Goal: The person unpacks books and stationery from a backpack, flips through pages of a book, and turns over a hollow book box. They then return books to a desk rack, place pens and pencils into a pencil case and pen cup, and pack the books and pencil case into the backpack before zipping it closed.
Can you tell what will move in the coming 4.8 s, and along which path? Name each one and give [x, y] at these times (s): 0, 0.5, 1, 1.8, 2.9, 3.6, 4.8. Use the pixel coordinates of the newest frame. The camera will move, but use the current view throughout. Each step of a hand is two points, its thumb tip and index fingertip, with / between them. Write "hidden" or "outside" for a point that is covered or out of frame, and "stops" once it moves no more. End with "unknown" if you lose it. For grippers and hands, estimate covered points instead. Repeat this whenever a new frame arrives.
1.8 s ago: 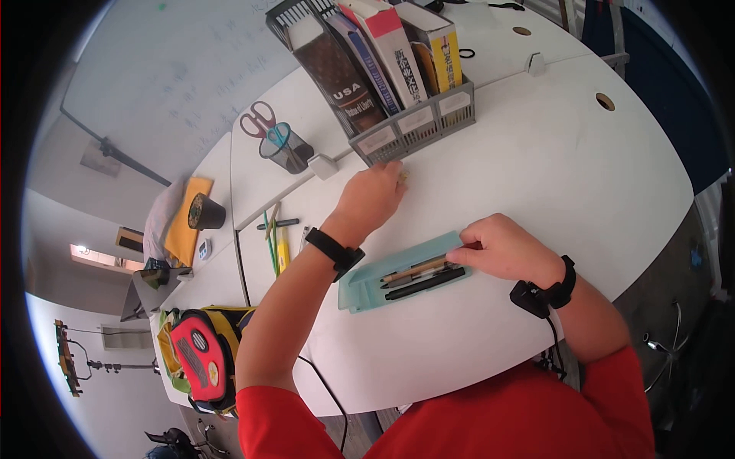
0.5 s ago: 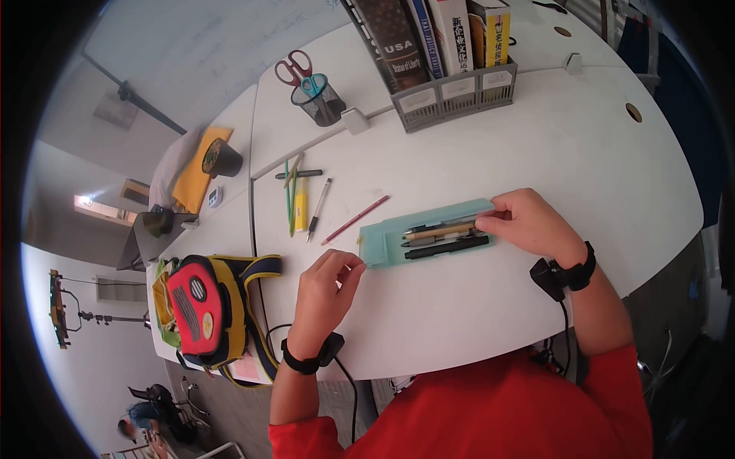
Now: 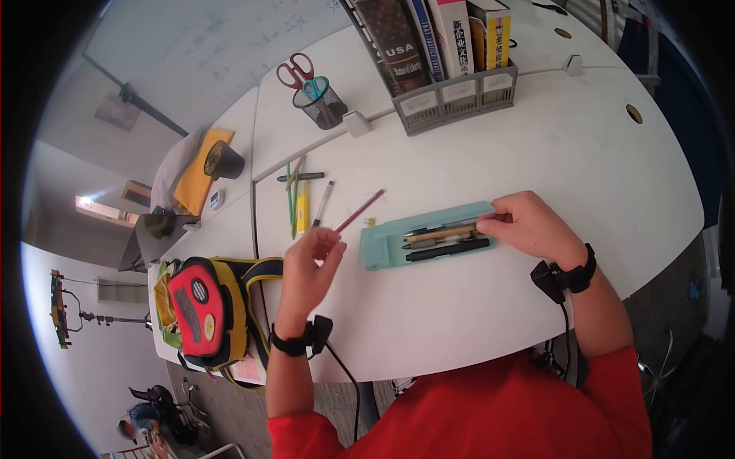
dark red pencil: [357, 213] [357, 213] [357, 213] [357, 213] [348, 190] [423, 286] [438, 231]
clear pen with black grip: [323, 204] [323, 204] [323, 204] [323, 204] [331, 200] [400, 291] [444, 233]
small eraser: [371, 221] [370, 223] hidden hidden [386, 254] stops
left hand: [340, 248]/[338, 239] [361, 222]/[368, 215] [353, 231]/[356, 224] [371, 260]/[368, 254] [333, 213]/[329, 195] [384, 293]/[389, 265] [413, 282]/[411, 246]
right hand: [483, 225]/[493, 229] [482, 228]/[495, 233] [408, 317]/[394, 301] [370, 240]/[367, 222] [507, 195]/[501, 197] [505, 200]/[499, 200] [491, 228]/[488, 217]

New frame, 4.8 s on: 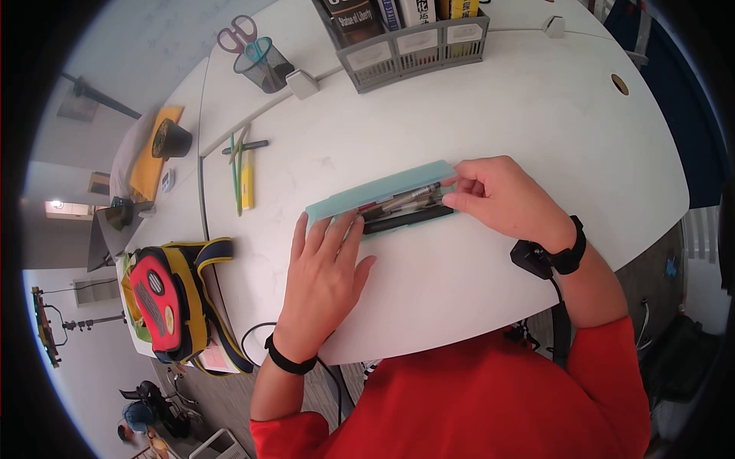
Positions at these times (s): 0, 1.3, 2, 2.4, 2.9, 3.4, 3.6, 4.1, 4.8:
translucent teal pencil case: [382, 201] [386, 197] [383, 195] [383, 195] [383, 199] [377, 200] [375, 207] [361, 214] [368, 209]
dark red pencil: [390, 201] [390, 193] [396, 187] [392, 188] [394, 191] [391, 194] [387, 197] hidden hidden
left hand: [363, 261]/[359, 220] [363, 246]/[365, 214] [351, 233]/[362, 210] [351, 232]/[357, 207] [337, 238]/[326, 200] [353, 258]/[356, 225] [346, 252]/[353, 223] [317, 245]/[320, 213] [323, 243]/[316, 201]
right hand: [453, 198]/[449, 185] [451, 219]/[434, 179] [453, 214]/[438, 182] [455, 217]/[436, 178] [462, 163]/[454, 152] [445, 201]/[437, 182] [412, 202]/[405, 171] [396, 218]/[383, 177] [413, 207]/[396, 171]

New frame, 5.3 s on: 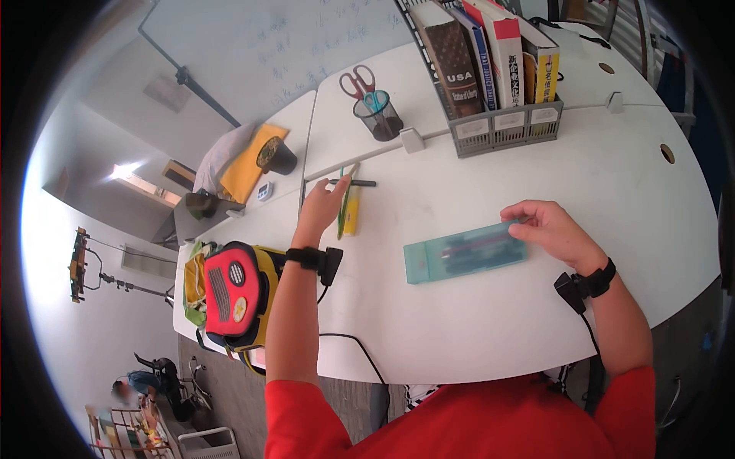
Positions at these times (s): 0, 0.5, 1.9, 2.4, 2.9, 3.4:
bunch of green pencils, yellow highlighter and dark pen: [348, 205] [354, 197] [348, 190] [335, 79] [359, 92] [360, 89]
left hand: [349, 181]/[325, 180] [359, 197]/[345, 176] [357, 179]/[344, 179] [327, 57]/[323, 65] [356, 76]/[350, 80] [361, 81]/[352, 79]

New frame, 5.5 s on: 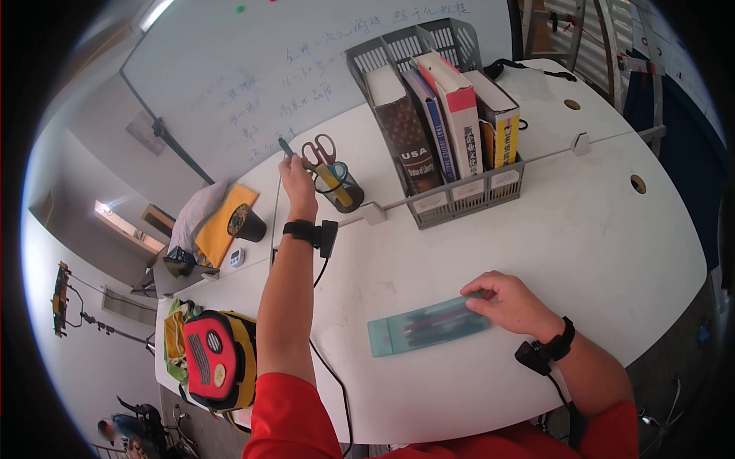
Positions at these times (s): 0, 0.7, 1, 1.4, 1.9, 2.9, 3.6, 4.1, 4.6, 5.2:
translucent teal pencil case: hidden [430, 326] [426, 325] [427, 326] [428, 326] [404, 340] [289, 360] [267, 396] hidden hidden
red, navy and yellow backpack: [220, 359] [220, 359] [220, 359] [220, 359] [220, 359] [207, 370] [220, 395] [223, 397] [227, 412] [263, 386]
beige pen: [347, 240] [347, 240] [347, 240] [305, 261] [315, 162] hidden hidden hidden hidden hidden
left hand: [296, 155]/[299, 156] [293, 159]/[285, 157] [274, 224]/[272, 236] [307, 262]/[302, 272] [320, 166]/[318, 167] [216, 374]/[210, 368] [188, 365]/[201, 367] [195, 370]/[212, 367] [197, 383]/[222, 366] [254, 416]/[253, 401]

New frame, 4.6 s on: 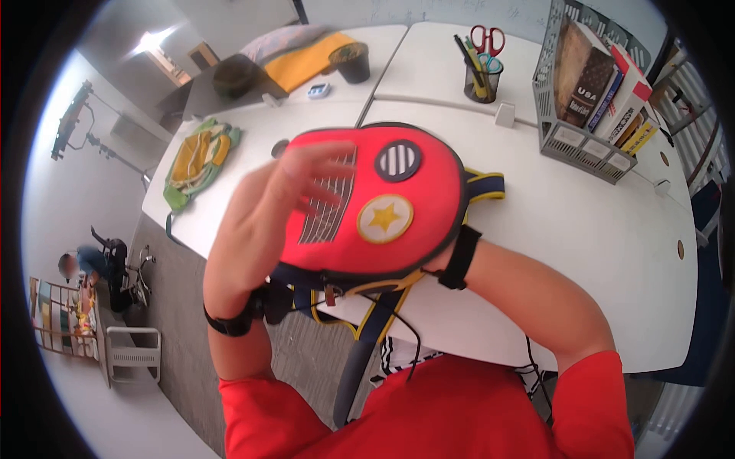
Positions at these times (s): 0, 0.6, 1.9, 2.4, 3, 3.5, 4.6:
red, navy and yellow backpack: [370, 209] [367, 215] [416, 205] [384, 202] [365, 203] [371, 213] [452, 190]
left hand: [297, 152]/[335, 154] [310, 257]/[320, 234] [463, 268]/[449, 249] [447, 262]/[437, 265] [434, 286]/[428, 280] [277, 186]/[299, 194] [411, 108]/[402, 132]
right hand: [367, 233]/[351, 200] [331, 303]/[340, 290] [465, 260]/[474, 249] [471, 171]/[482, 174] [393, 135]/[400, 126] [447, 293]/[436, 289] [508, 142]/[493, 160]

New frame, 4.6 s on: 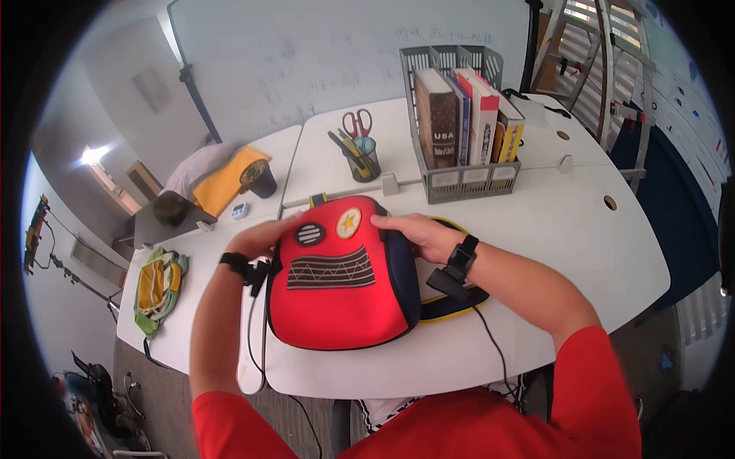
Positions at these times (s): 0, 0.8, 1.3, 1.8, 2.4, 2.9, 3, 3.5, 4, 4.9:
red, navy and yellow backpack: [341, 273] [340, 228] [335, 200] [295, 156] [251, 223] [262, 279] [264, 274] [318, 240] [307, 239] [314, 250]
left hand: [301, 217]/[304, 236] [274, 235]/[273, 218] [275, 109]/[271, 103] [214, 55]/[217, 51] [99, 161]/[119, 133] [174, 159]/[182, 138] [181, 156]/[189, 135] [266, 149]/[273, 143] [305, 256]/[283, 252] [167, 139]/[192, 126]
right hand: [376, 218]/[375, 234] [396, 213]/[390, 184] [411, 196]/[430, 156] [436, 184]/[416, 217] [375, 218]/[377, 223] [333, 249]/[312, 175] [326, 253]/[310, 166] [363, 196]/[359, 184] [336, 226]/[351, 208] [342, 56]/[315, 78]

